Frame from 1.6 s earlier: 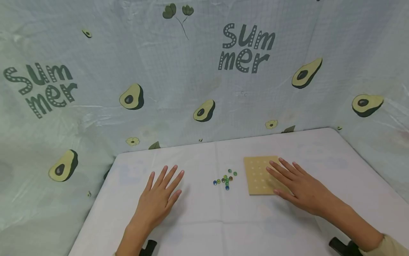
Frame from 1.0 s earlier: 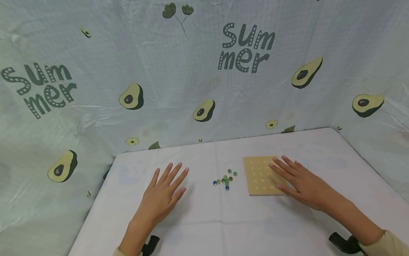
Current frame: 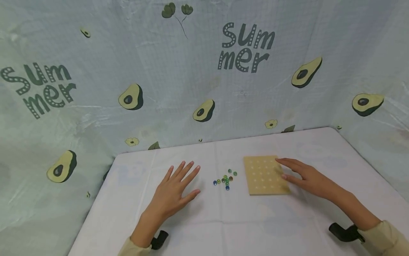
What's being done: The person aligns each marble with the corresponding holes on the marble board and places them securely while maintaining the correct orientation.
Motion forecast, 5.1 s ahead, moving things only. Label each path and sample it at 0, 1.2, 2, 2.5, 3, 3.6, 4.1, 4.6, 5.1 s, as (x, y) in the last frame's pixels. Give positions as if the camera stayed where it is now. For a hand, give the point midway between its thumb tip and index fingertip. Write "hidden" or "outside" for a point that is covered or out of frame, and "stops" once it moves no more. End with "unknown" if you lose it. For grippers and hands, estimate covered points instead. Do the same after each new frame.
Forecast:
blue glass marble: (215, 183) (215, 183) (215, 183) (215, 183) (215, 183) (214, 182) (215, 182) (215, 180) (217, 175)
left hand: (197, 179) (208, 178) (212, 182) (213, 183) (213, 183) (212, 183) (213, 183) (212, 181) (215, 176)

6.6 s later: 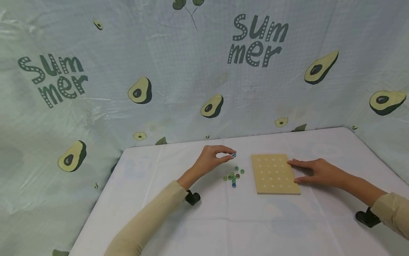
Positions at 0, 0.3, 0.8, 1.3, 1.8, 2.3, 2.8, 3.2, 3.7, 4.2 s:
blue glass marble: (234, 155) (236, 154) (240, 148) (249, 151) (260, 154) (260, 157) stops
left hand: (231, 156) (233, 154) (238, 148) (247, 152) (259, 155) (258, 158) (258, 159) (244, 152) (225, 159) (221, 175)

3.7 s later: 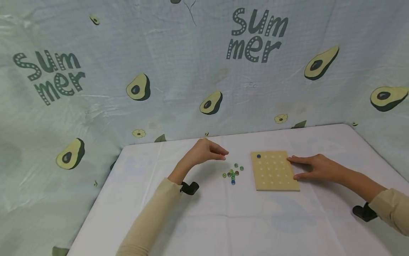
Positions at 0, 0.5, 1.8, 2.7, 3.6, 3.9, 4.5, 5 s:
yellow glass marble: (224, 175) (224, 175) (224, 175) (223, 173) (226, 167) (228, 165) (239, 159) (248, 154)
left hand: (224, 157) (220, 172) (223, 176) (222, 174) (223, 168) (226, 166) (237, 160) (246, 154)

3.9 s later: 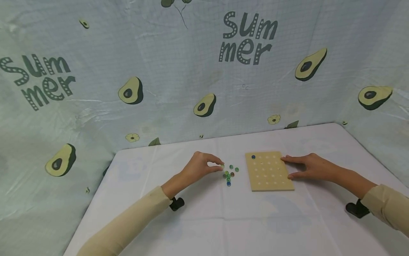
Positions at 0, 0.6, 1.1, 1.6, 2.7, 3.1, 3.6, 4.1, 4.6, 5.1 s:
yellow glass marble: (222, 166) (233, 160) (242, 155) (256, 150) (260, 154) stops
left hand: (220, 167) (231, 161) (240, 155) (254, 150) (258, 154) (258, 154) (257, 155) (234, 156) (218, 170) (226, 166)

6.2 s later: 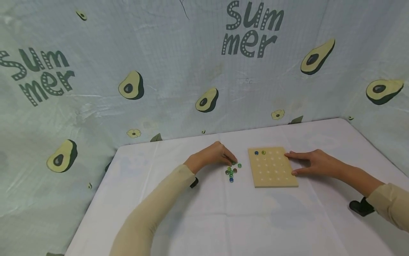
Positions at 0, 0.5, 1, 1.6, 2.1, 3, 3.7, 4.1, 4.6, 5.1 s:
green glass marble: (235, 163) (235, 162) (235, 159) (236, 159) (240, 159) (255, 158) (261, 155) (265, 151) (268, 146) (276, 145)
left hand: (231, 164) (232, 163) (233, 160) (233, 161) (238, 161) (252, 159) (259, 156) (264, 153) (267, 148) (274, 146)

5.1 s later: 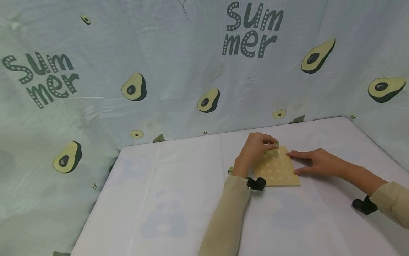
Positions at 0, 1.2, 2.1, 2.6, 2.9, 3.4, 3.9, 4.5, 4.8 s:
left hand: (275, 145) (271, 150) (237, 149) (218, 163) (224, 163) (228, 166) stops

